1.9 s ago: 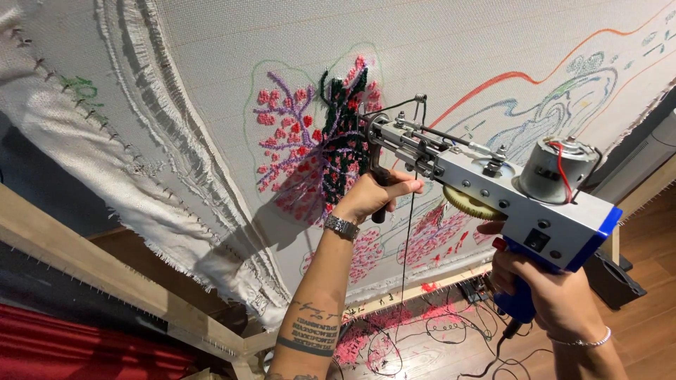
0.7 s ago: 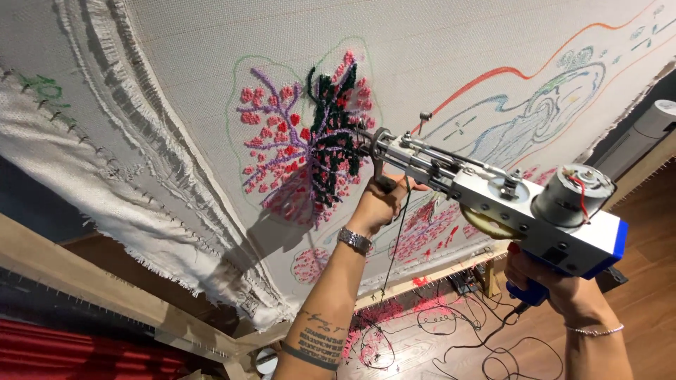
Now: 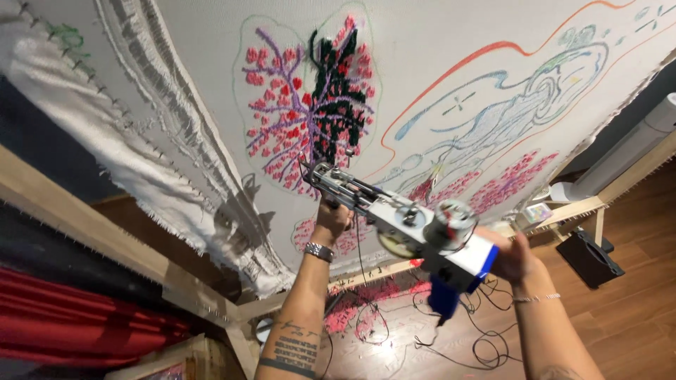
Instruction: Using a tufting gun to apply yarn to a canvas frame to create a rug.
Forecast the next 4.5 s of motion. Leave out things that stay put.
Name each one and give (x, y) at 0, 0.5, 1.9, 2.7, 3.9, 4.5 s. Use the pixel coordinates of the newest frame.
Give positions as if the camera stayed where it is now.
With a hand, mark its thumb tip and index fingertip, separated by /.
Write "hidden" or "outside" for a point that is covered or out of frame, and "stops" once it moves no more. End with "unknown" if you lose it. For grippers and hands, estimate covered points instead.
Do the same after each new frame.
white and blue tufting gun: (407, 224) (352, 296) (396, 338) (413, 348) (415, 339) (413, 342)
dark green yarn strand: (357, 237) (373, 260) (437, 284) (420, 245) (421, 259) (429, 280)
left hand: (350, 197)/(350, 186) (345, 226)/(360, 223) (398, 254)/(403, 260) (398, 263)/(407, 265) (395, 273)/(395, 264) (394, 264)/(390, 268)
right hand: (513, 234)/(448, 229) (379, 278)/(373, 272) (441, 279)/(427, 261) (435, 229)/(427, 223) (423, 264)/(424, 254) (418, 261)/(405, 247)

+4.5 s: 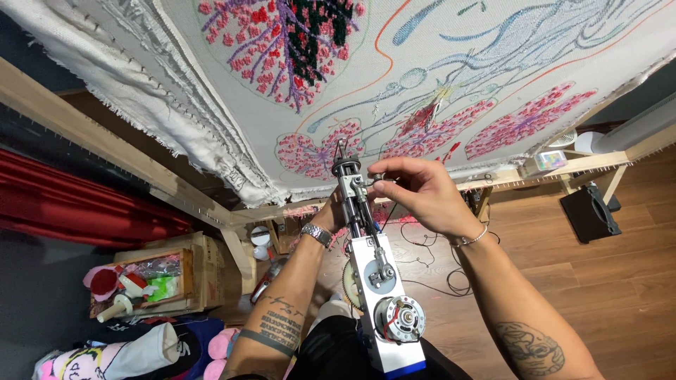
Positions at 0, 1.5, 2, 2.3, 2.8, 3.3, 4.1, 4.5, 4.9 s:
white and blue tufting gun: (375, 269) (361, 276) (366, 278) (366, 279) (362, 284) (358, 283) (348, 281) (354, 282) (358, 284)
dark green yarn strand: (389, 209) (358, 205) (364, 204) (364, 207) (361, 209) (354, 208) (329, 191) (325, 174) (322, 174)
wire needle threader with tassel: (425, 114) (388, 89) (326, 148) (312, 150) (301, 160) (296, 183) (284, 165) (290, 169) (289, 167)
left hand: (374, 193)/(370, 196) (359, 197)/(363, 175) (351, 190)/(350, 189) (360, 200)/(354, 191) (339, 192)/(355, 173) (330, 187)/(352, 175) (318, 188)/(339, 168) (315, 187)/(342, 170) (318, 187)/(338, 178)
right hand: (381, 186)/(372, 170) (401, 77)/(405, 75) (329, 152)/(326, 153) (326, 151)/(315, 142) (314, 164)/(309, 163) (333, 138)/(323, 133) (343, 166)/(338, 160) (336, 170)/(336, 162) (321, 171)/(318, 158)

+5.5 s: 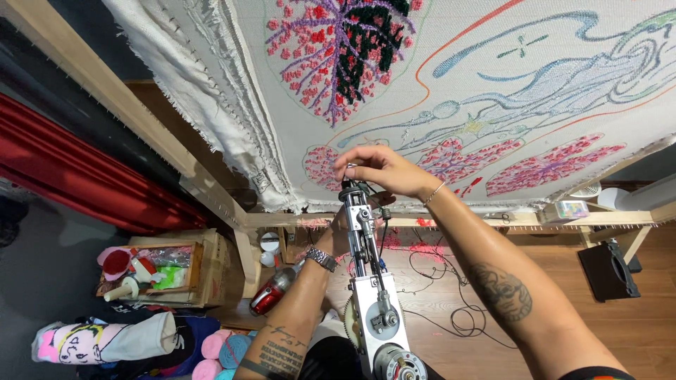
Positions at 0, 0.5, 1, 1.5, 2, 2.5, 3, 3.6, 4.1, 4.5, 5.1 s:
white and blue tufting gun: (378, 306) (378, 304) (372, 303) (382, 303) (358, 303) (355, 306) (360, 293) (372, 274) (405, 234) (423, 214) (418, 196)
dark green yarn strand: (377, 201) (370, 193) (362, 195) (379, 199) (347, 205) (339, 206) (346, 201) (388, 203) (448, 184) (482, 183) (503, 202)
wire needle threader with tassel: (340, 171) (362, 171) (425, 185) (442, 186) (457, 187) (444, 133) (431, 146) stops
left hand: (378, 223)/(378, 205) (377, 218)/(380, 184) (372, 221)/(381, 198) (369, 206)/(375, 203) (337, 206)/(349, 206) (332, 208)/(342, 199) (339, 205)/(347, 202) (360, 194)/(360, 186) (364, 171)/(366, 155) (357, 168)/(361, 163) (351, 164)/(348, 167)
right hand: (349, 171)/(339, 163) (372, 173)/(367, 172) (428, 184)/(426, 186) (401, 214)/(396, 214) (493, 135)/(492, 133) (497, 99)/(503, 98) (438, 163)/(435, 159) (407, 226)/(400, 234) (531, 223)/(519, 228) (594, 239)/(581, 244) (605, 234)/(598, 242)

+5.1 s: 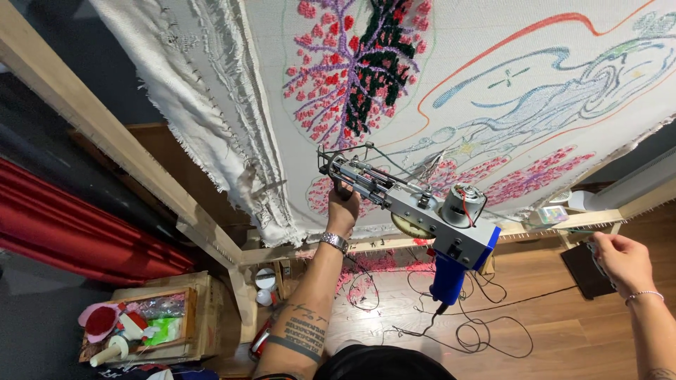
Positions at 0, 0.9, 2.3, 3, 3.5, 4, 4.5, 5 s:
white and blue tufting gun: (425, 214) (464, 188) (523, 159) (547, 138) (548, 124) (532, 116) (498, 114) (510, 117)
dark green yarn strand: (496, 211) (402, 219) (436, 189) (415, 153) (417, 150) (414, 145) (404, 150) (407, 152)
left hand: (356, 190)/(354, 193) (394, 187)/(388, 188) (440, 137)/(445, 137) (455, 102)/(455, 115) (458, 91)/(467, 91) (450, 87)/(457, 92) (439, 81)/(427, 95) (448, 88)/(440, 102)
right hand: (592, 233)/(586, 240) (496, 242)/(487, 226) (532, 215)/(526, 193) (530, 201)/(528, 185) (529, 190)/(525, 173) (517, 181)/(514, 163) (479, 171)/(480, 157) (486, 175)/(487, 160)

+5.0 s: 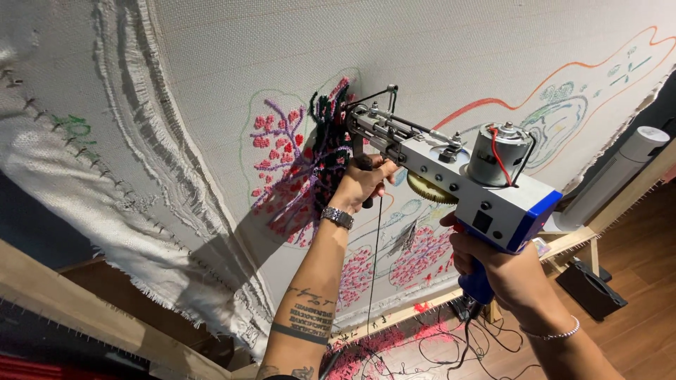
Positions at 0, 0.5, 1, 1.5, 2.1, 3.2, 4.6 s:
white and blue tufting gun: (454, 179) (453, 175) (467, 176) (498, 181) (481, 185) (439, 178) (490, 186)
dark green yarn strand: (378, 227) (383, 223) (377, 229) (401, 223) (392, 231) (377, 226) (397, 237)
left hand: (395, 164)/(392, 176) (400, 166)/(395, 172) (404, 166)/(399, 169) (411, 172)/(415, 174) (401, 188)/(404, 191) (394, 172)/(387, 166) (411, 189)/(413, 190)
right hand: (453, 240)/(449, 224) (454, 243)/(451, 226) (472, 243)/(468, 223) (517, 257)/(498, 226) (496, 258)/(475, 230) (449, 242)/(444, 231) (514, 260)/(492, 233)

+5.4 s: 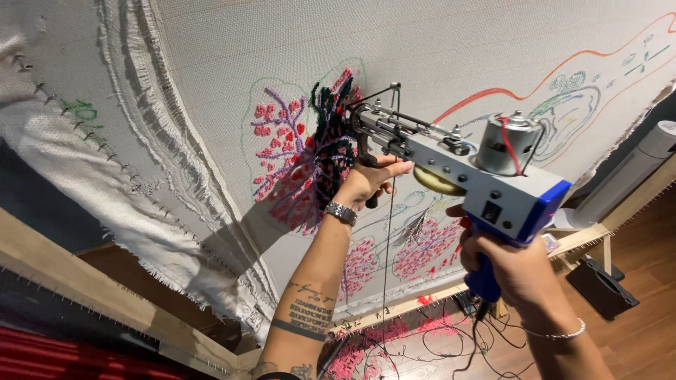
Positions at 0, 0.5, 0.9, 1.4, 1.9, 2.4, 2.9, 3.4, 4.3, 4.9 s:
white and blue tufting gun: (459, 171) (449, 171) (443, 168) (424, 179) (480, 172) (502, 175) (492, 183) (485, 179) (439, 182) (495, 192)
left hand: (410, 166)/(407, 166) (404, 161)/(397, 166) (399, 162)/(399, 164) (387, 160)/(388, 166) (405, 171)/(408, 173) (412, 175)/(420, 178) (408, 186)/(411, 188) (409, 182)/(407, 187) (393, 167)/(397, 170) (405, 178)/(411, 179)
right hand: (470, 239)/(461, 218) (460, 230)/(454, 221) (474, 226)/(482, 209) (477, 229)/(466, 198) (510, 238)/(518, 211) (524, 257)/(513, 225) (507, 258)/(490, 223) (496, 254)/(486, 225) (446, 247)/(443, 232) (506, 263)/(497, 245)

